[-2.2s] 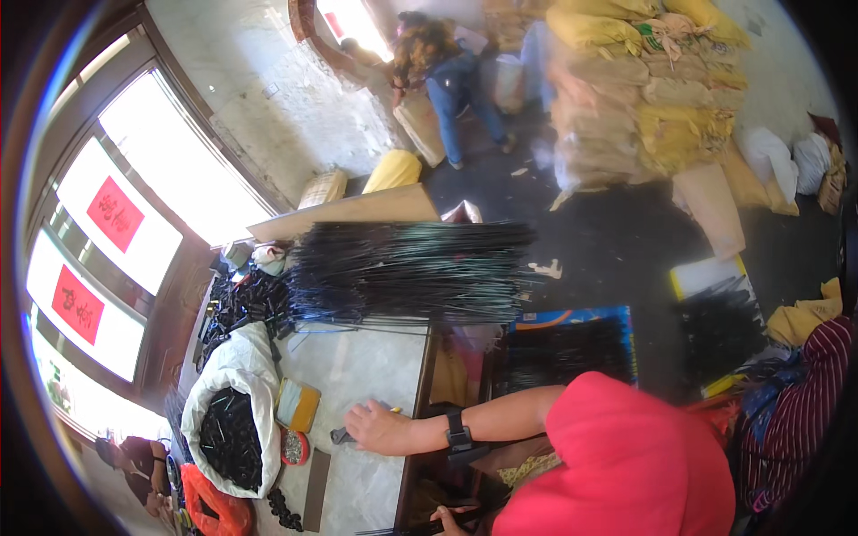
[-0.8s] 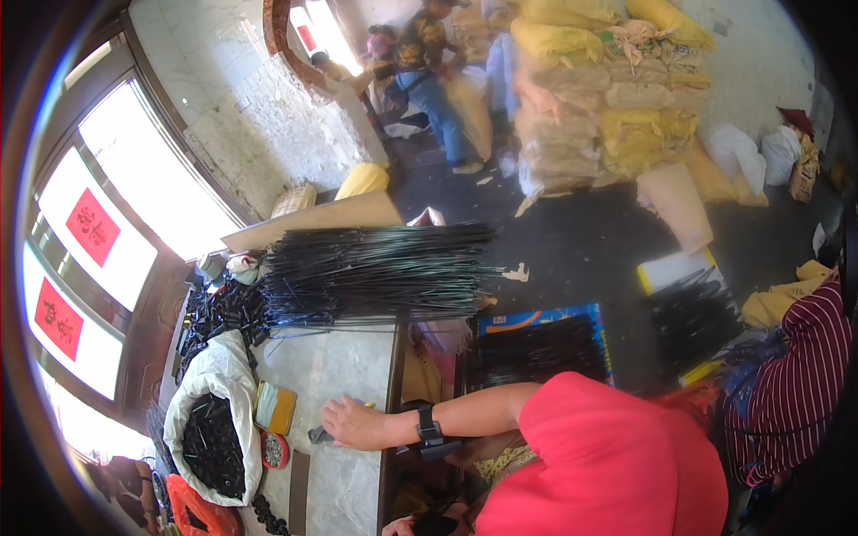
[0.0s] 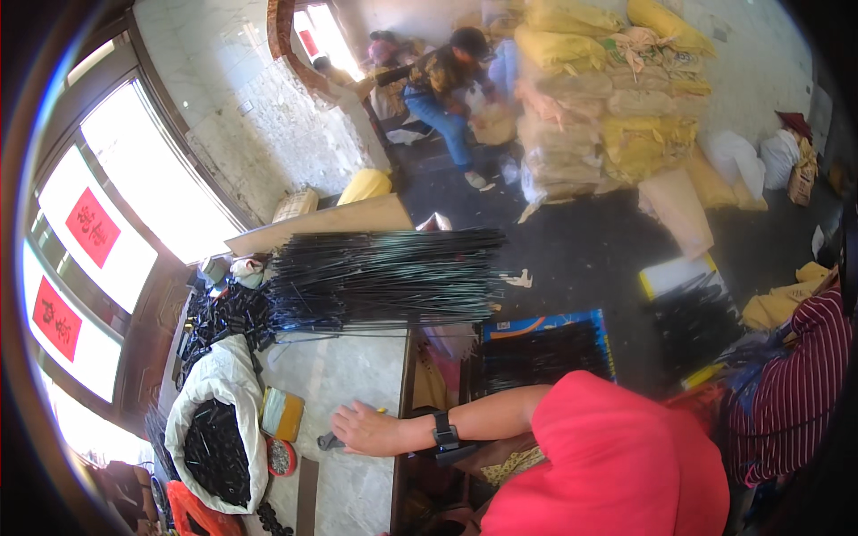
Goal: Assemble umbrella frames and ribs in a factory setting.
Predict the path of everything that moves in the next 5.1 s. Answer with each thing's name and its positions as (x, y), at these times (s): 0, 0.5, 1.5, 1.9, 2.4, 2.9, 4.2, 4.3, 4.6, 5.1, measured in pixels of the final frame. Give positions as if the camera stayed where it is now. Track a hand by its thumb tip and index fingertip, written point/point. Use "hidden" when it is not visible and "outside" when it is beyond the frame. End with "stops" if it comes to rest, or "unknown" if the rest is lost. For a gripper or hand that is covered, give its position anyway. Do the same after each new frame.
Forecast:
left hand: outside/(385, 535) (363, 535)/(371, 535) outside outside outside outside outside outside outside outside
right hand: (347, 452)/(345, 431) (348, 450)/(345, 428) (348, 449)/(345, 428) (348, 444)/(345, 425) (344, 451)/(343, 430) (342, 451)/(341, 431) (368, 484)/(365, 472) (379, 496)/(376, 484) (453, 534)/(449, 525) (428, 497)/(421, 489)

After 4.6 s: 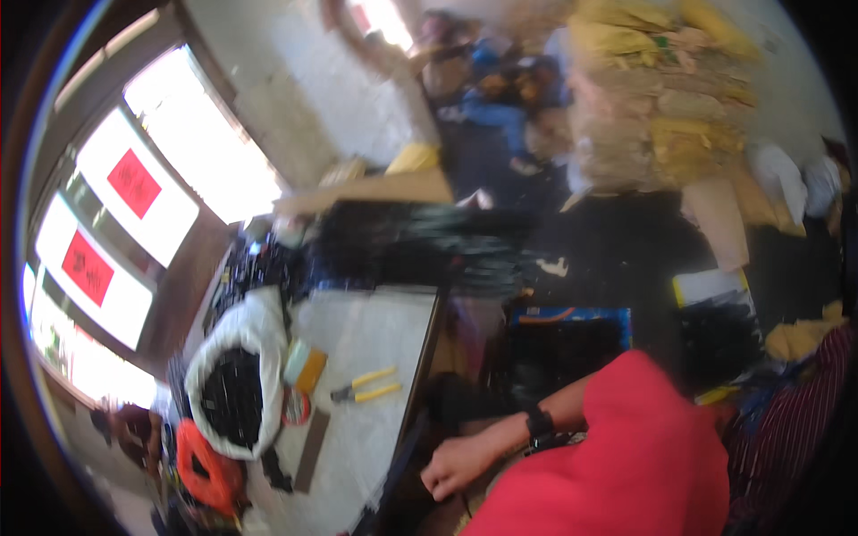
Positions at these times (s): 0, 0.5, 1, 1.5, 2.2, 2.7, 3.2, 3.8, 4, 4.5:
bundle of black umbrella ribs threaded on wire: hidden (385, 497) (386, 490) (394, 452) (413, 506) (439, 480) (426, 472) (413, 474) (399, 479) (366, 504)
left hand: outside outside outside (440, 524)/(451, 501) (484, 422)/(477, 421) (436, 521)/(423, 518) (442, 493)/(433, 487) (480, 499)/(460, 478) (488, 492)/(457, 474) (477, 492)/(475, 485)
right hand: (440, 499)/(438, 490) (425, 457)/(420, 449) (414, 414)/(408, 411) (391, 313)/(340, 379) (430, 455)/(423, 503) (416, 488)/(421, 504) (399, 503)/(425, 521) (402, 499)/(420, 510) (383, 493)/(404, 507) (354, 519)/(387, 532)

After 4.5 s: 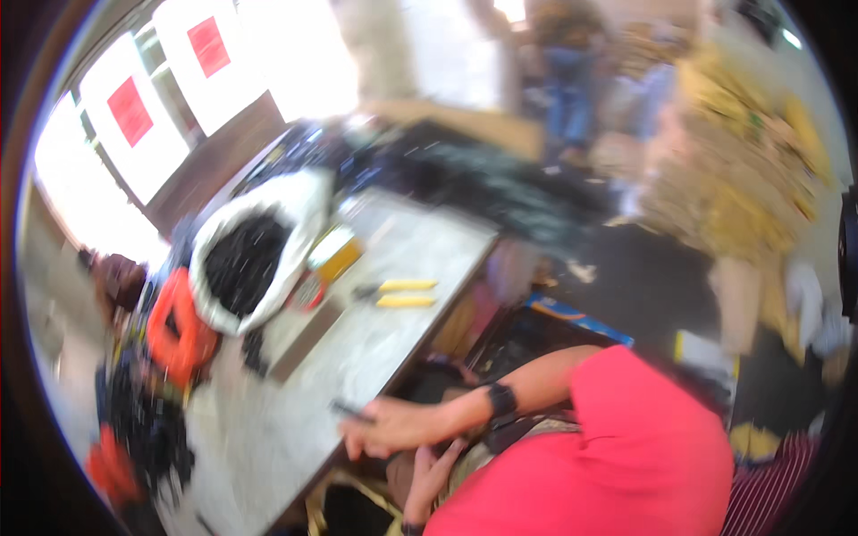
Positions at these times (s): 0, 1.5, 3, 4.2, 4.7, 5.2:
bundle of black umbrella ribs threaded on wire: (357, 414) (394, 427) (377, 433) (385, 431) stops
left hand: (460, 442)/(459, 435) (365, 410)/(336, 390) (330, 415)/(336, 405) (370, 425)/(350, 411) (370, 431)/(356, 420) (370, 436)/(359, 425)
right hand: (339, 427)/(363, 453) (372, 403)/(365, 401) (365, 407)/(364, 405) (370, 404)/(360, 403) (376, 408)/(366, 408) (379, 418)/(369, 410)

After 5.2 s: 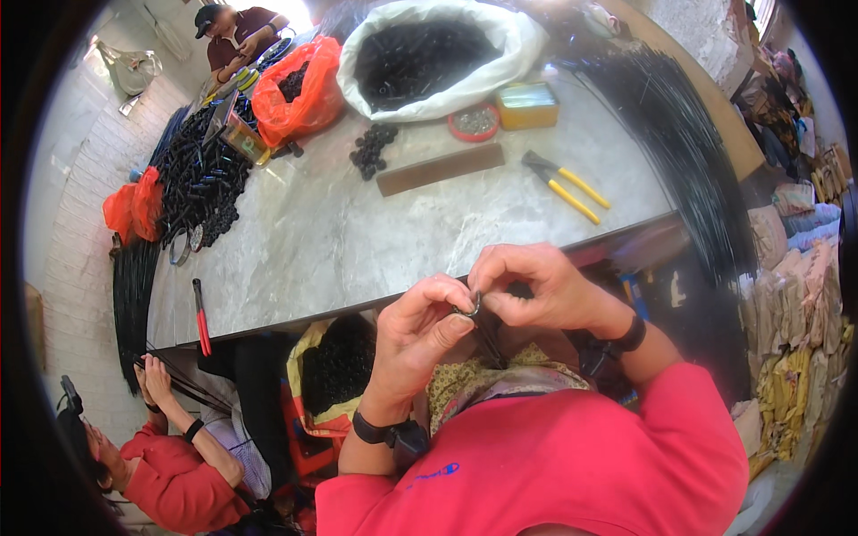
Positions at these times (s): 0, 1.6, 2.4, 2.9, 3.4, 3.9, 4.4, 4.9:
bundle of black umbrella ribs threaded on wire: (488, 335) (486, 343) (482, 342) (480, 336) (479, 325) (491, 308) (477, 297) (455, 291)
left hand: (471, 323)/(468, 305) (482, 336)/(473, 291) (475, 326)/(453, 291) (467, 310)/(457, 272) (463, 304)/(455, 277) (470, 291)/(459, 263) (456, 270)/(443, 252) (455, 272)/(447, 253)
right hand: (486, 306)/(483, 291) (495, 309)/(490, 306) (482, 314)/(477, 302) (480, 287)/(478, 285) (480, 282)/(476, 282) (482, 269)/(480, 271) (471, 259)/(471, 256) (407, 173)/(408, 171)

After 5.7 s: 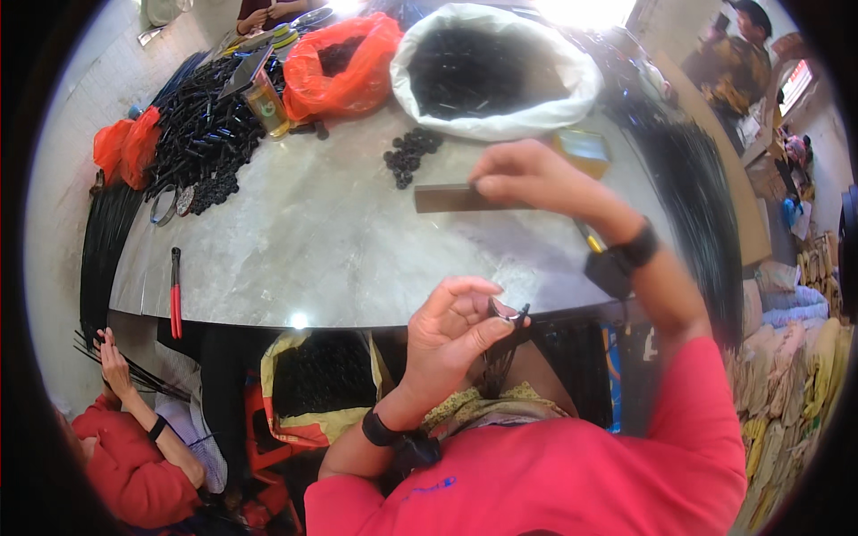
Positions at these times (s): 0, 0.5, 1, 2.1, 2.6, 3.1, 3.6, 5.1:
bundle of black umbrella ribs threaded on wire: (500, 355) (539, 369) (538, 378) (532, 385) (528, 387) (528, 388) (525, 389) (508, 395)
small black plastic umbrella notch: (475, 188) (555, 308) (555, 319) (547, 335) (546, 325) (545, 317) (540, 325) (489, 349)
left hand: (505, 326)/(496, 291) (540, 337)/(525, 294) (545, 338)/(533, 298) (540, 348)/(522, 306) (537, 350)/(520, 309) (534, 354)/(520, 311) (533, 347)/(517, 297) (491, 365)/(488, 338)
right hand: (486, 190)/(483, 186) (571, 297)/(548, 292) (572, 306)/(545, 301) (562, 332)/(540, 323) (559, 334)/(538, 321) (555, 319)/(540, 303) (546, 310)/(531, 314) (509, 355)/(496, 317)

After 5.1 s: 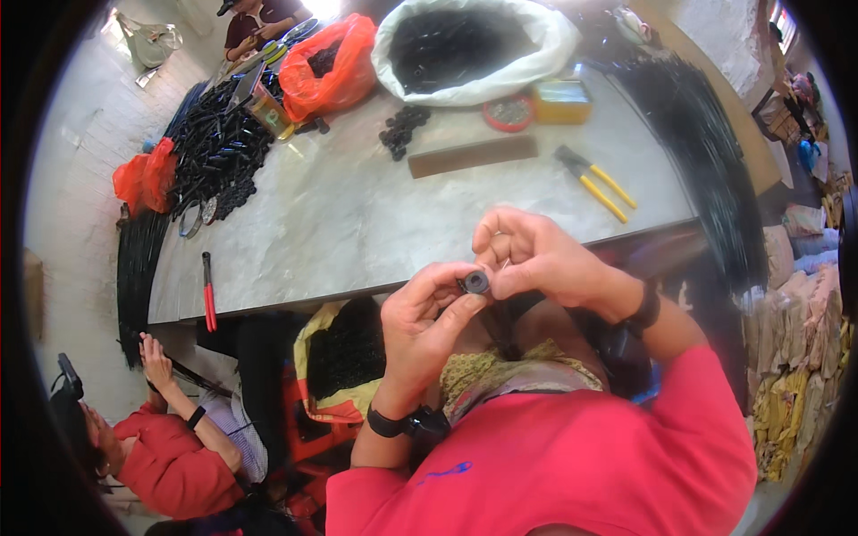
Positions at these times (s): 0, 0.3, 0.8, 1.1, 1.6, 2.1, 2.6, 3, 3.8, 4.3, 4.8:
bundle of black umbrella ribs threaded on wire: (499, 326) (478, 329) (471, 326) (472, 326) (491, 335) (510, 323) (514, 323) (517, 321) (526, 320) (526, 321) (517, 322)
small black plastic umbrella notch: (475, 281) (442, 291) (434, 294) (425, 297) (442, 318) (496, 273) (530, 267) (545, 262) (561, 265) (560, 272) (527, 262)
left hand: (478, 296)/(473, 270) (450, 307)/(443, 281) (441, 306)/(435, 279) (436, 312)/(428, 282) (447, 327)/(439, 300) (496, 298)/(469, 230) (522, 291)/(499, 235) (535, 286)/(513, 231) (553, 285)/(546, 249) (548, 281)/(548, 258) (513, 265)/(523, 246)
right hand: (488, 280)/(477, 249) (473, 300)/(472, 298) (457, 301)/(462, 296) (454, 300)/(453, 293) (459, 304)/(456, 299) (508, 290)/(498, 258) (538, 279)/(534, 252) (547, 277)/(543, 250) (563, 279)/(553, 250) (566, 281)/(556, 254) (526, 293)/(520, 266)

